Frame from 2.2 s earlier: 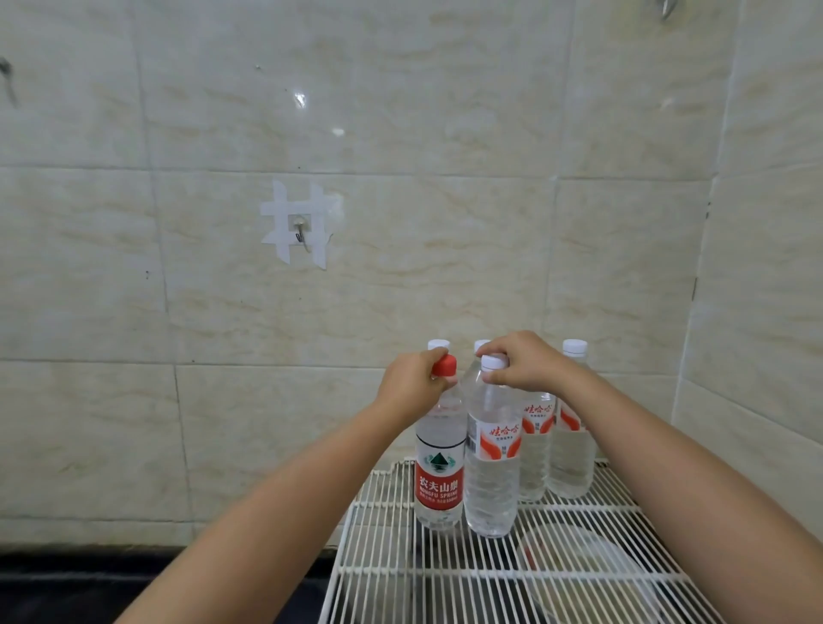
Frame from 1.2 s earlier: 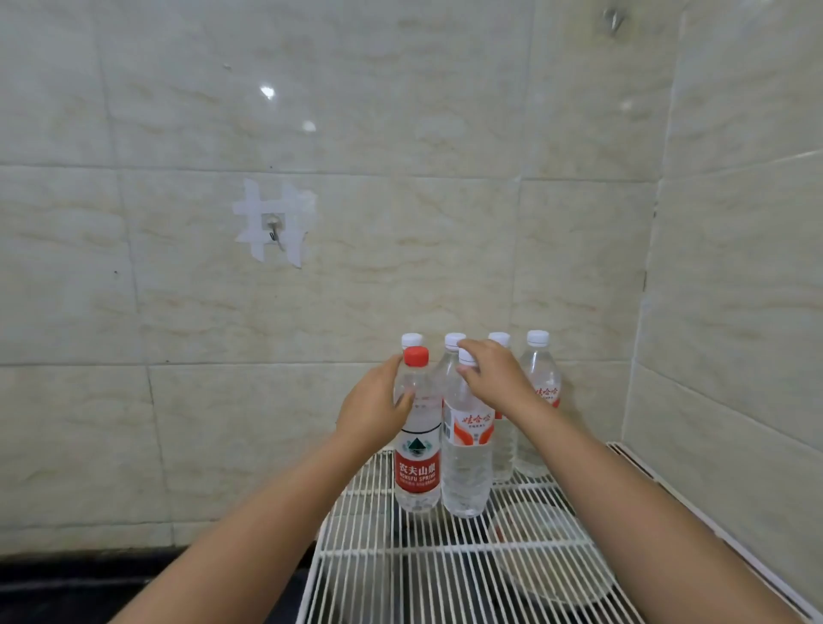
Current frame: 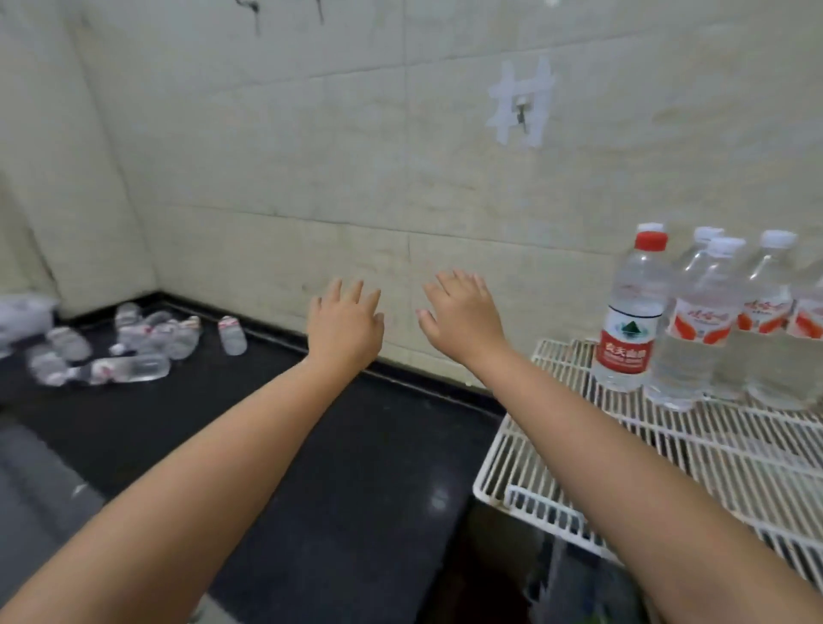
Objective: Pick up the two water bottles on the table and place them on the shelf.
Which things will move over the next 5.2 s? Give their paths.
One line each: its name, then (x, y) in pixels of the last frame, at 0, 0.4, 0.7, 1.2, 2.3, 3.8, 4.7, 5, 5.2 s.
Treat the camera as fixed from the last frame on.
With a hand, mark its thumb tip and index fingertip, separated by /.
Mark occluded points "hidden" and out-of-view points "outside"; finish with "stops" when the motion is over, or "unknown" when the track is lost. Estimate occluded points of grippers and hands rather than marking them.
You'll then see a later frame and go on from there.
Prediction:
white-capped water bottle: (125, 371) (125, 371) (125, 371) (125, 371) (118, 370) (120, 396) (100, 413) (108, 403) (143, 379)
white-capped water bottle: (231, 336) (231, 336) (231, 336) (231, 336) (217, 337) (169, 415) (164, 426) (161, 425) (173, 407)
left hand: (379, 308)/(375, 281) (90, 408)/(95, 376) outside (48, 380)/(51, 366) (126, 367)/(129, 366) (135, 386)/(132, 369) (122, 410)/(144, 384) (132, 394)/(155, 374) (162, 373)/(184, 349)
right hand: (423, 326)/(434, 318) (144, 395)/(162, 375) (62, 420)/(84, 404) (131, 370)/(146, 363) (204, 349)/(222, 333) (160, 395)/(185, 379) (156, 405)/(188, 383) (158, 401)/(190, 381) (171, 382)/(205, 362)

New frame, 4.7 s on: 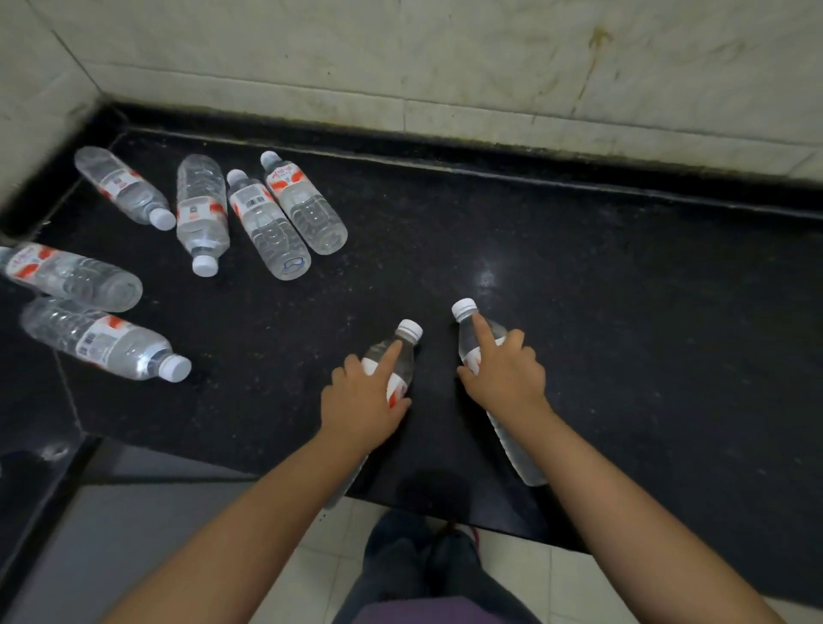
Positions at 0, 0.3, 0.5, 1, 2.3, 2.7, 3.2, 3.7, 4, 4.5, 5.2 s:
white-capped water bottle: (370, 409) (382, 392) (460, 343) outside outside outside outside outside outside outside outside
white-capped water bottle: (499, 392) (517, 399) (589, 384) outside outside outside hidden hidden hidden hidden hidden
left hand: (411, 393)/(395, 333) (421, 366)/(414, 311) (508, 324)/(506, 258) outside unknown
right hand: (456, 363)/(477, 307) (477, 362)/(502, 308) (550, 340)/(598, 282) outside unknown

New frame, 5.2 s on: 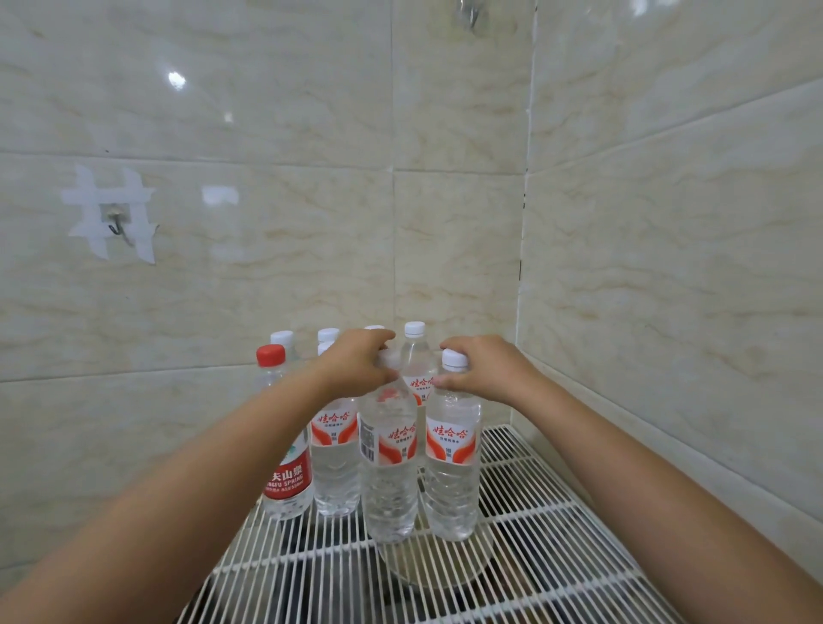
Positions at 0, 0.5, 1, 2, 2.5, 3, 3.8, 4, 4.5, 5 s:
white-capped water bottle: (388, 446) (406, 431) (384, 424) (391, 408) stops
white-capped water bottle: (453, 446) (458, 428) (430, 414) (429, 402) stops
left hand: (395, 370)/(393, 338) (413, 361)/(401, 360) (393, 357)/(391, 351) (47, 494)/(39, 459) unknown
right hand: (429, 379)/(437, 355) (438, 362)/(435, 336) (414, 353)/(410, 328) (166, 452)/(192, 433) unknown

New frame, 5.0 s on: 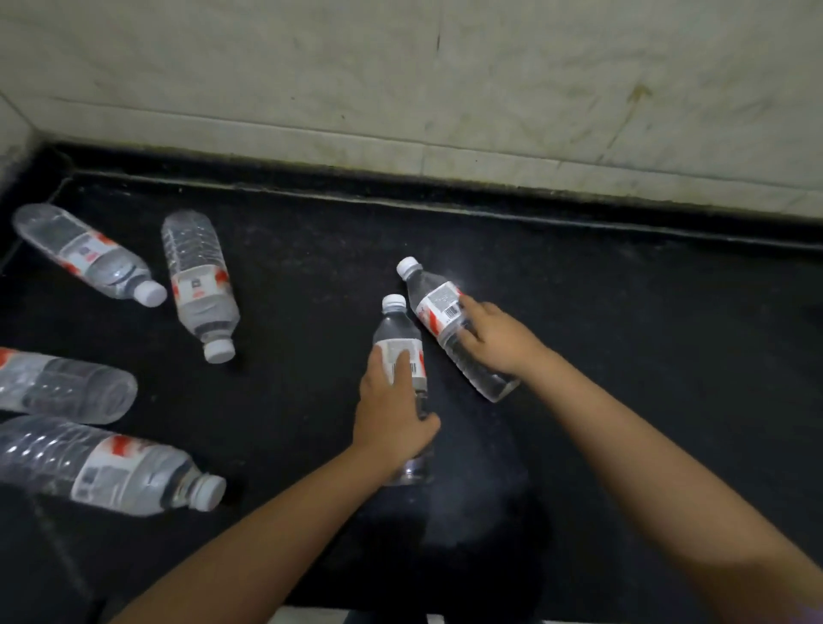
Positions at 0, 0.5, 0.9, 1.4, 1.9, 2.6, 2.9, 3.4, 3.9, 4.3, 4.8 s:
white-capped water bottle: (401, 390) (395, 394) (402, 403) (651, 435) outside outside outside outside outside outside outside
white-capped water bottle: (457, 329) (505, 386) (551, 435) (789, 488) outside outside outside outside outside outside outside
left hand: (432, 410)/(401, 343) (423, 365)/(383, 314) (436, 380)/(411, 321) (695, 450)/(720, 366) outside outside outside outside outside outside outside
right hand: (460, 328)/(461, 294) (472, 367)/(479, 319) (501, 410)/(514, 353) outside outside outside outside outside outside outside outside

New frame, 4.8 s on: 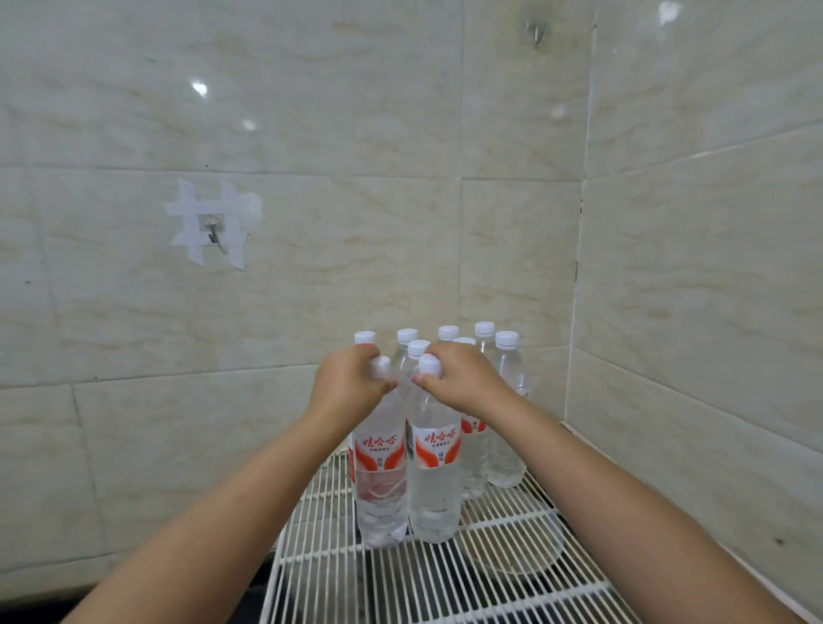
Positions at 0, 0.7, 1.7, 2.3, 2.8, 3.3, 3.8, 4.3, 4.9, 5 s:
left hand: (392, 375)/(374, 353) (387, 367)/(379, 331) unknown
right hand: (411, 370)/(425, 364) (408, 381)/(417, 344) unknown

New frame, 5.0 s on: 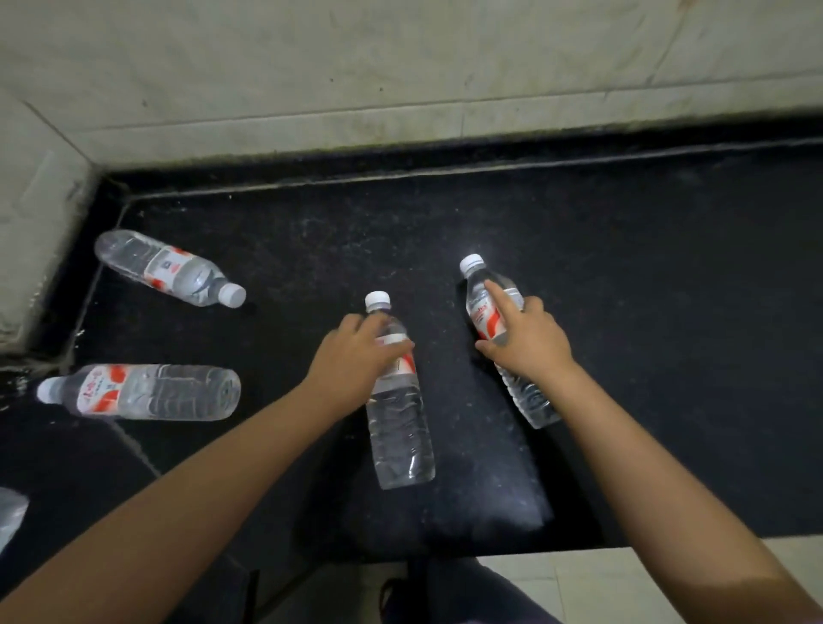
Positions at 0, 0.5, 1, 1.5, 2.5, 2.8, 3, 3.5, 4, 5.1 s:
white-capped water bottle: (395, 391) (395, 393) (407, 519) (808, 560) hidden outside outside outside outside outside
white-capped water bottle: (512, 342) (542, 418) (586, 523) outside hidden hidden outside outside outside outside
left hand: (381, 383)/(411, 349) (422, 398)/(392, 325) (438, 516)/(420, 444) outside unknown
right hand: (477, 339)/(489, 277) (496, 424)/(506, 344) (553, 527)/(559, 440) outside unknown

